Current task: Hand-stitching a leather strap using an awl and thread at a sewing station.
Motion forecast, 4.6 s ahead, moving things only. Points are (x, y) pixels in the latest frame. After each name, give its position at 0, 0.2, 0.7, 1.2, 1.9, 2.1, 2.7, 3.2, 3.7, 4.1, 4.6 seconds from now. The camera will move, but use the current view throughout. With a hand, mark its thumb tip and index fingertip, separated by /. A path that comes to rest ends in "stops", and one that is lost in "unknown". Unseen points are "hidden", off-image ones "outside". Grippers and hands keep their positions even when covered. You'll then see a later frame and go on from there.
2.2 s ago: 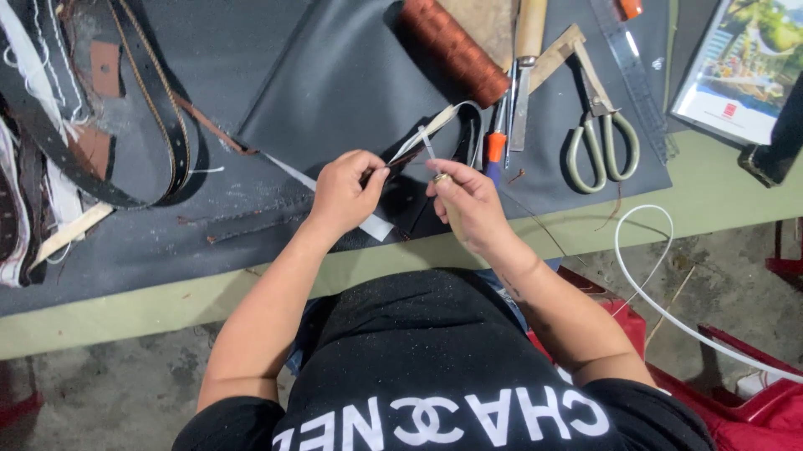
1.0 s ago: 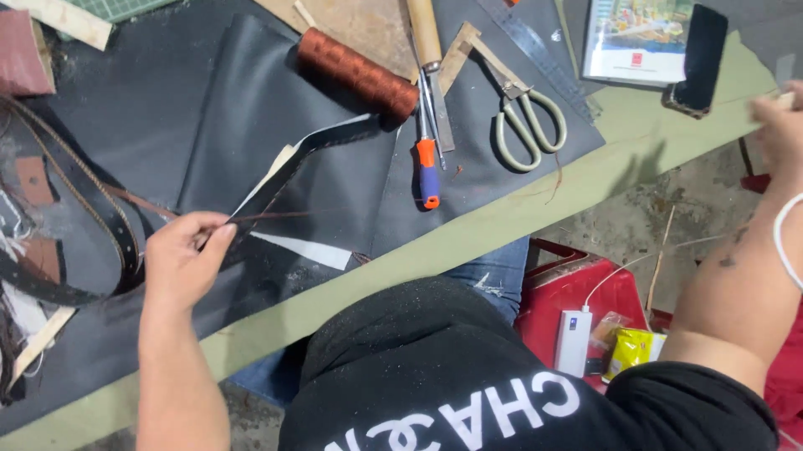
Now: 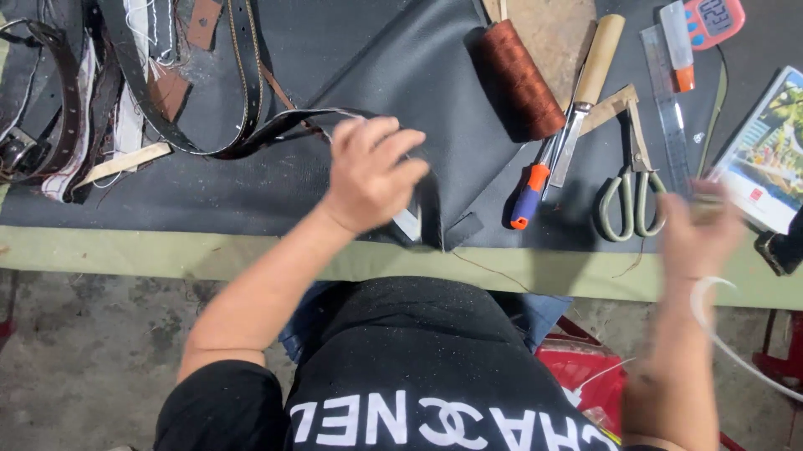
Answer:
black leather strap: (376, 128) (437, 166) (477, 216) (527, 161) (439, 153) (436, 161) (428, 155) (429, 163) (442, 164) stops
wooden-handled awl: (706, 204) (529, 184) (531, 179) (649, 174) (562, 168) (551, 178) (505, 210) (475, 174) (501, 170) (501, 170) (492, 175)
left hand: (419, 161)/(420, 168) (450, 202)/(456, 207) (477, 252)/(488, 248) (384, 193)/(370, 191) (76, 114)/(75, 104) (237, 129)/(238, 128) (419, 157)/(412, 138) (418, 160)/(412, 158) (423, 166)/(419, 173) (422, 167)/(424, 172) (418, 157)/(415, 159)
right hand: (652, 194)/(686, 183) (511, 189)/(512, 158) (509, 159)/(539, 121) (653, 140)/(691, 116) (549, 145)/(560, 141) (536, 151)/(547, 151) (478, 206)/(479, 183) (460, 175)/(469, 149) (483, 168)/(491, 162) (485, 168)/(492, 163) (475, 171)/(483, 165)

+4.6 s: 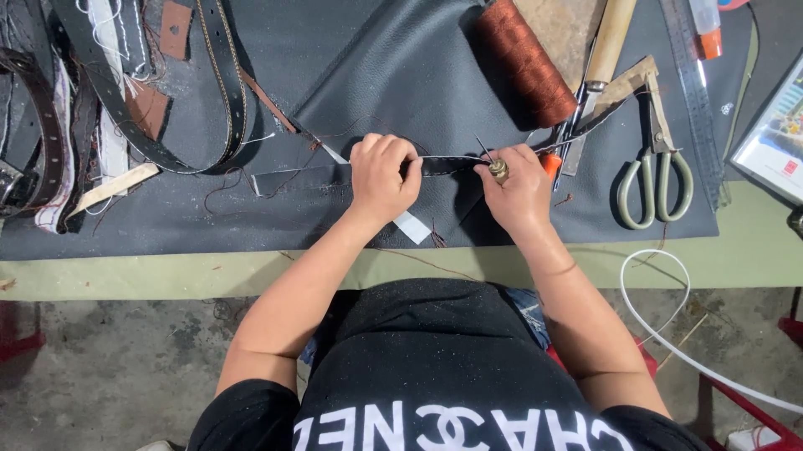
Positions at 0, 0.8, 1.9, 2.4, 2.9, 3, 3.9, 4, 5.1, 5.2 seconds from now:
black leather strap: (439, 165) (439, 167) (455, 164) stops
wooden-handled awl: (498, 169) (502, 171) (474, 206) (472, 205) (471, 205) (471, 205) (476, 201) (482, 211) (475, 189) (472, 187)
left hand: (417, 158)/(414, 161) (420, 163)/(423, 159) (438, 162)/(439, 163) stops
right hand: (480, 166)/(489, 160) (482, 165)/(490, 163) (473, 213)/(464, 190) (470, 214)/(464, 187) (469, 214)/(463, 188) (469, 215)/(463, 188) (474, 206)/(459, 178) (480, 204)/(460, 178) (474, 196)/(462, 175) (476, 197)/(464, 177)

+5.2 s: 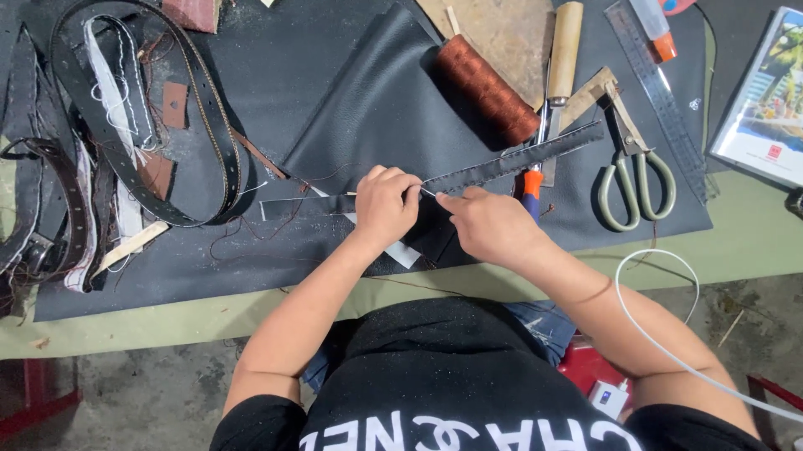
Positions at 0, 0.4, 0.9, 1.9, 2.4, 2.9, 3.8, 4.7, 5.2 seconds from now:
black leather strap: (432, 187) (429, 187) (430, 187) (432, 187) (430, 189) (427, 191) (424, 190) (413, 181) (413, 179)
wooden-handled awl: (452, 208) (450, 215) (445, 211) (443, 218) (449, 223) (446, 223) (444, 225) (448, 222) (444, 216)
right hand: (455, 217)/(443, 200) (451, 219)/(440, 202) (444, 225)/(436, 205) (439, 225)/(432, 203) (443, 222)/(433, 200) (441, 223)/(431, 199) (444, 231)/(435, 210) (447, 229)/(437, 206) (441, 223)/(433, 205)

